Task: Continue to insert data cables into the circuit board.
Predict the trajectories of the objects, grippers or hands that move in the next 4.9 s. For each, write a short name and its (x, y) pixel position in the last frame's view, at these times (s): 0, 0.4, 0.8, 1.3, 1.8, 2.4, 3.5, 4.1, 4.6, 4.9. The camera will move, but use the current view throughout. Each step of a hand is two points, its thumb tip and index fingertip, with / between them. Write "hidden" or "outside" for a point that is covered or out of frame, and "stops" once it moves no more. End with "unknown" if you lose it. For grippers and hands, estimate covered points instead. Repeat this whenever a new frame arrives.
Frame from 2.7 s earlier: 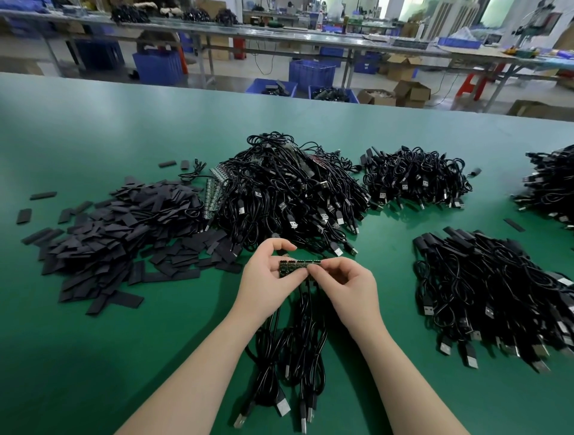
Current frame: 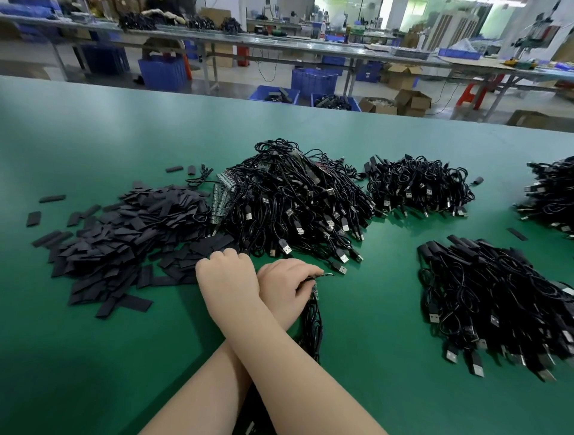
black USB cable with small circuit board: hidden hidden hidden (233, 293) (236, 292) (235, 291) (283, 273) (292, 273) (299, 271) (303, 271)
flat black heat-shrink sleeve: hidden (219, 243) (229, 226) (331, 263) (322, 266) (322, 265) (329, 266) stops
right hand: (215, 284)/(206, 272) (217, 279)/(209, 276) (232, 233)/(235, 210) (340, 263)/(342, 259) (329, 267)/(331, 255) (323, 267)/(327, 252) (324, 267)/(326, 266) (326, 266)/(328, 261) (323, 268)/(325, 261) (322, 270)/(325, 262)

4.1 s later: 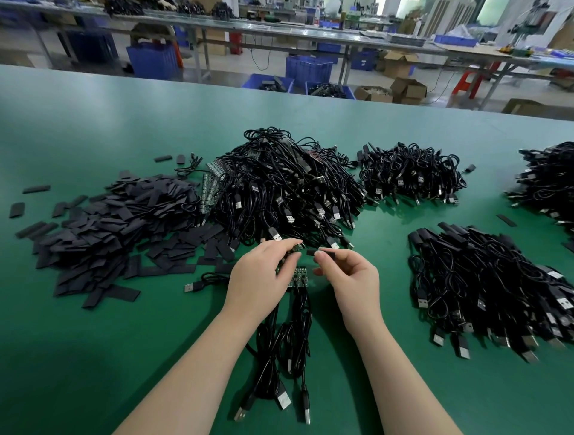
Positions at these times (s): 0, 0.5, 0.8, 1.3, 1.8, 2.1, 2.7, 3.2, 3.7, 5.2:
left hand: (297, 252)/(299, 237) (298, 256)/(303, 240) (301, 259)/(305, 243) (302, 257)/(307, 238) (301, 259)/(306, 251) (301, 258)/(301, 245) (301, 262)/(306, 248) (301, 262)/(307, 248) (301, 262)/(306, 248) (304, 265)/(311, 248)
right hand: (316, 254)/(317, 249) (313, 257)/(314, 249) (311, 258)/(314, 250) (313, 257)/(315, 250) (307, 263)/(311, 250) (312, 257)/(312, 247) (309, 259)/(310, 252) (310, 258)/(308, 252) (310, 259)/(306, 255) (313, 256)/(310, 255)

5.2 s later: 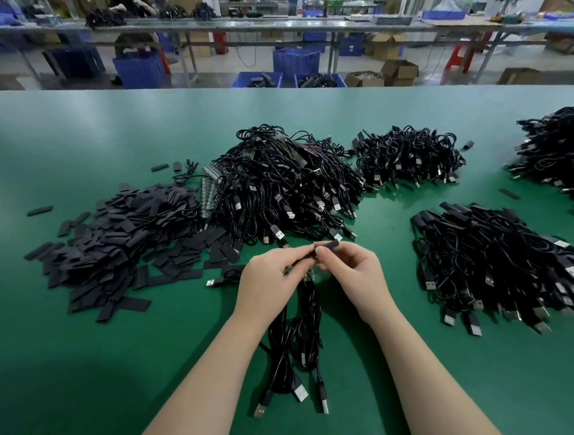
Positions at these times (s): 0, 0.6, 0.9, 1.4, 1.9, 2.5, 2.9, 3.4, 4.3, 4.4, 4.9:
right hand: (316, 249)/(313, 248) (310, 254)/(310, 249) (311, 253)/(313, 254) (318, 247)/(316, 248) (307, 254)/(310, 261) (308, 256)/(308, 252) (309, 256)/(309, 254) (308, 254)/(311, 260) (313, 252)/(311, 257) stops

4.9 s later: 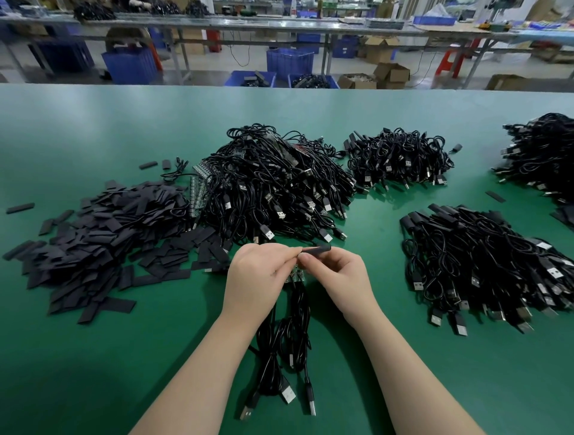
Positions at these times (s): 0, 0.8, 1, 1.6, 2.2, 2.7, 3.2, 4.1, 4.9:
black USB cable with small circuit board: (278, 268) (280, 267) (280, 267) (277, 264) (276, 265) (283, 267) (367, 236) hidden hidden
flat black heat-shrink sleeve: (317, 250) (318, 248) (317, 249) (310, 243) (308, 243) (326, 237) (426, 182) hidden hidden
left hand: (292, 256)/(299, 249) (294, 256)/(302, 248) (297, 256)/(301, 248) (296, 254)/(296, 244) (295, 255)/(297, 244) (297, 260)/(301, 245) (282, 240)/(282, 222) (269, 245)/(277, 232) (286, 254)/(289, 239)
right hand: (299, 256)/(298, 254) (301, 253)/(299, 246) (306, 250)/(303, 249) (313, 244)/(323, 217) (311, 247)/(319, 220) (313, 245)/(308, 253) (391, 204)/(390, 205) (356, 242)/(365, 233) (286, 269)/(293, 259)

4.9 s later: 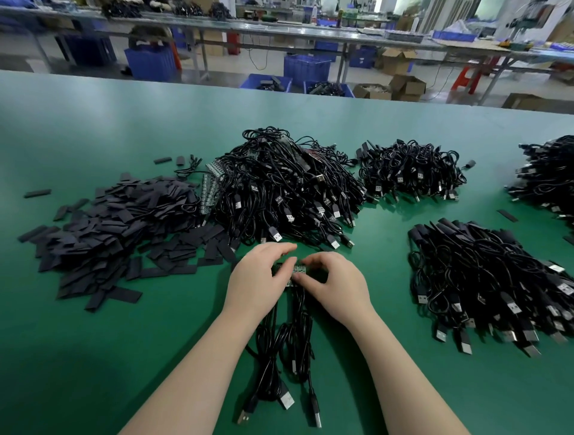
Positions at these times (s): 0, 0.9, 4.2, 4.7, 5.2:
black USB cable with small circuit board: hidden (310, 319) hidden hidden (295, 251)
flat black heat-shrink sleeve: hidden hidden (208, 235) (207, 235) (319, 214)
left hand: (293, 258)/(297, 242) (307, 260)/(305, 248) unknown
right hand: (292, 272)/(299, 263) (312, 257)/(312, 252) (203, 275)/(194, 268) (214, 274)/(198, 253) (316, 218)/(326, 198)

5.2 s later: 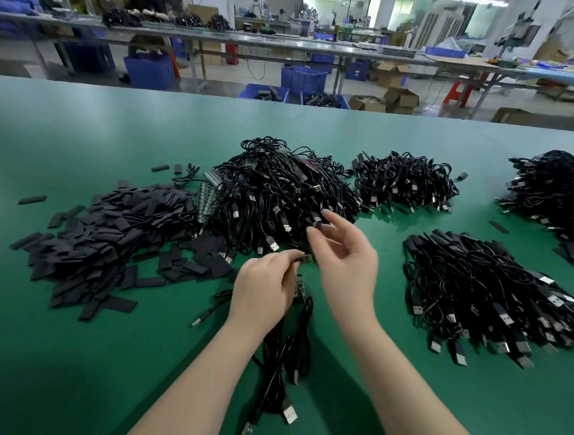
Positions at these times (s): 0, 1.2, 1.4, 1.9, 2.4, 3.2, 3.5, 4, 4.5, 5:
black USB cable with small circuit board: (291, 261) (287, 274) (286, 276) (286, 277) (287, 278) (286, 278) (289, 273) (285, 279) (288, 281) (285, 276)
flat black heat-shrink sleeve: (317, 224) (329, 261) (329, 261) (329, 261) (326, 264) (320, 269) (324, 265) (323, 266) (321, 266) (317, 259)
left hand: (292, 262)/(298, 252) (302, 268)/(303, 261) (302, 270)/(304, 259) (305, 270)/(305, 256) (304, 272)/(305, 259) (306, 274)/(307, 251) (313, 280)/(313, 249) (303, 274)/(304, 267) (306, 272)/(304, 271) (303, 270)/(302, 261)
right hand: (314, 228)/(324, 209) (319, 268)/(325, 257) (318, 269)/(324, 257) (319, 266)/(326, 258) (317, 270)/(328, 260) (314, 277)/(321, 266) (318, 271)/(325, 262) (315, 272)/(321, 263) (313, 273)/(320, 264) (322, 264)/(330, 241)

